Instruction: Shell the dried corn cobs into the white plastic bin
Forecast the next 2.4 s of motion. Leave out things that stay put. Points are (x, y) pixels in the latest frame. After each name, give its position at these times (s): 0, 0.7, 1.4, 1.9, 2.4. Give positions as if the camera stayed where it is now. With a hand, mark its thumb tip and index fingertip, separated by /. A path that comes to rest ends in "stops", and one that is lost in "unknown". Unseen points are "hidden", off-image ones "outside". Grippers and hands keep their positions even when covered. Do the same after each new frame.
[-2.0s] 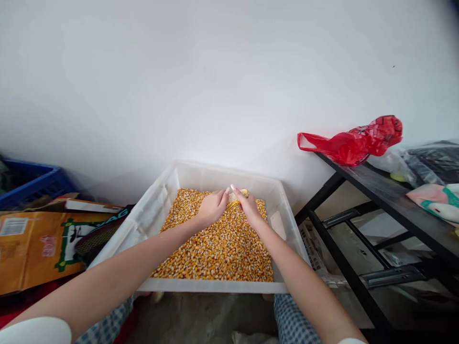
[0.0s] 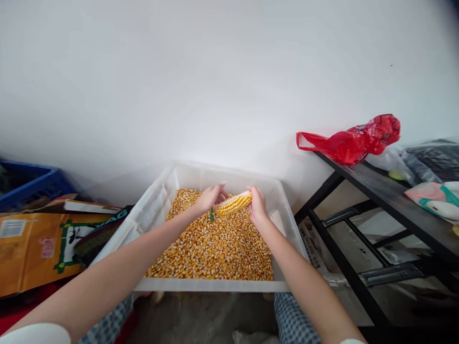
dried yellow corn cob: (234, 204) (233, 204) (230, 213) (226, 215) (231, 215)
left hand: (225, 185)/(228, 202) (222, 183)/(228, 203) (235, 198)/(240, 210) (227, 194)/(231, 211) (236, 195)/(240, 213)
right hand: (251, 189)/(252, 194) (249, 188)/(248, 194) (240, 194)/(244, 202) stops

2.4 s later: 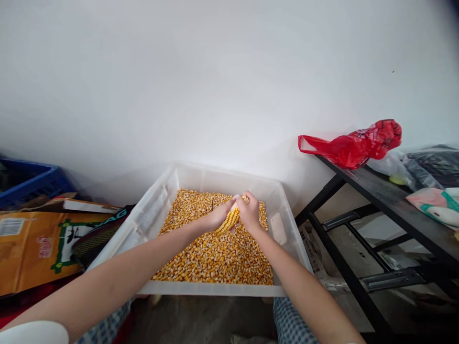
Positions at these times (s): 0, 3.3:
dried yellow corn cob: (232, 217) (234, 197)
left hand: (237, 197)/(241, 215) (220, 186)/(231, 193)
right hand: (239, 197)/(243, 204) (252, 176)/(251, 184)

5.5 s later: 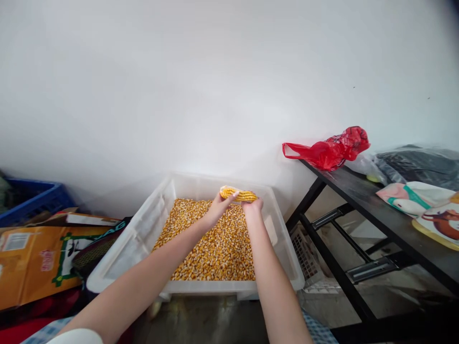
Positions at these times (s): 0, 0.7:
dried yellow corn cob: (239, 195) (198, 191)
left hand: (234, 194)/(234, 190) (190, 170)/(201, 177)
right hand: (251, 192)/(248, 191) (203, 194)/(204, 196)

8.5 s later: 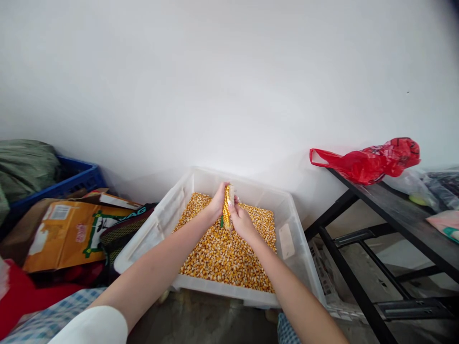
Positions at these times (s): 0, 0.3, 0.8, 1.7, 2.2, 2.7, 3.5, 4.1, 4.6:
dried yellow corn cob: (229, 206) (228, 205) (230, 210) (234, 211) (235, 212) (234, 213) (237, 214) (236, 214) (242, 206)
left hand: (229, 183)/(236, 189) (229, 183)/(236, 191) (236, 187)/(238, 196) (237, 185)/(241, 194) (237, 189)/(241, 198) (236, 190)/(238, 198) (239, 190)/(242, 198) (241, 193)/(243, 200) (245, 195)/(247, 195)
right hand: (231, 205)/(225, 210) (236, 203)/(226, 212) (233, 205)/(228, 215) (245, 201)/(232, 209) (242, 201)/(236, 207) (240, 200)/(234, 208) (243, 196)/(241, 208) (244, 198)/(236, 201) (254, 193)/(242, 197)

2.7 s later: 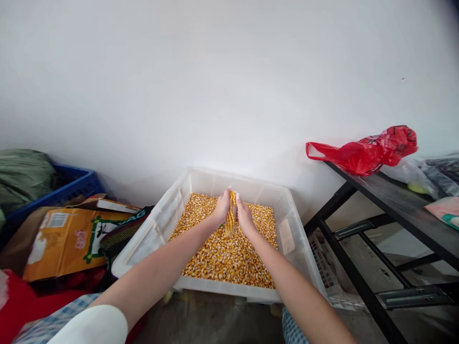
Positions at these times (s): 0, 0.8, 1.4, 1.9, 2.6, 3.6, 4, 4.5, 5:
dried yellow corn cob: (232, 211) (234, 212) (233, 213) (239, 204) (248, 199) (245, 198) (248, 200) (245, 199) (245, 198)
left hand: (232, 188)/(235, 196) (235, 188)/(239, 196) (237, 191)/(240, 198) (241, 193)/(244, 193) (249, 210)/(246, 204) (248, 210)/(247, 206) (248, 211)/(246, 204) stops
right hand: (237, 198)/(231, 206) (240, 194)/(239, 206) (240, 196)/(233, 199) (251, 191)/(239, 195) unknown

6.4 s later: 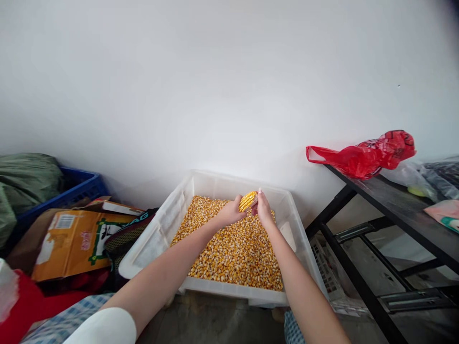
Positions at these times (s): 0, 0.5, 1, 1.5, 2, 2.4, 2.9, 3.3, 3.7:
dried yellow corn cob: (247, 202) (244, 204) (243, 203) (244, 201) (239, 201) (239, 201) (239, 199) (237, 202) (236, 206)
left hand: (245, 213)/(244, 205) (242, 214)/(242, 203) (243, 212)/(242, 200) (240, 211)/(242, 198) (231, 204)/(239, 195) (231, 202)/(239, 195) (233, 204)/(238, 198) (232, 207)/(236, 202) (233, 214)/(234, 206)
right hand: (261, 192)/(254, 198) (254, 194)/(251, 198) (256, 192)/(252, 196) (261, 191)/(253, 198) (256, 193)/(249, 198) (250, 193)/(246, 200) (259, 193)/(248, 201) (251, 196)/(246, 200) (249, 200)/(244, 207)

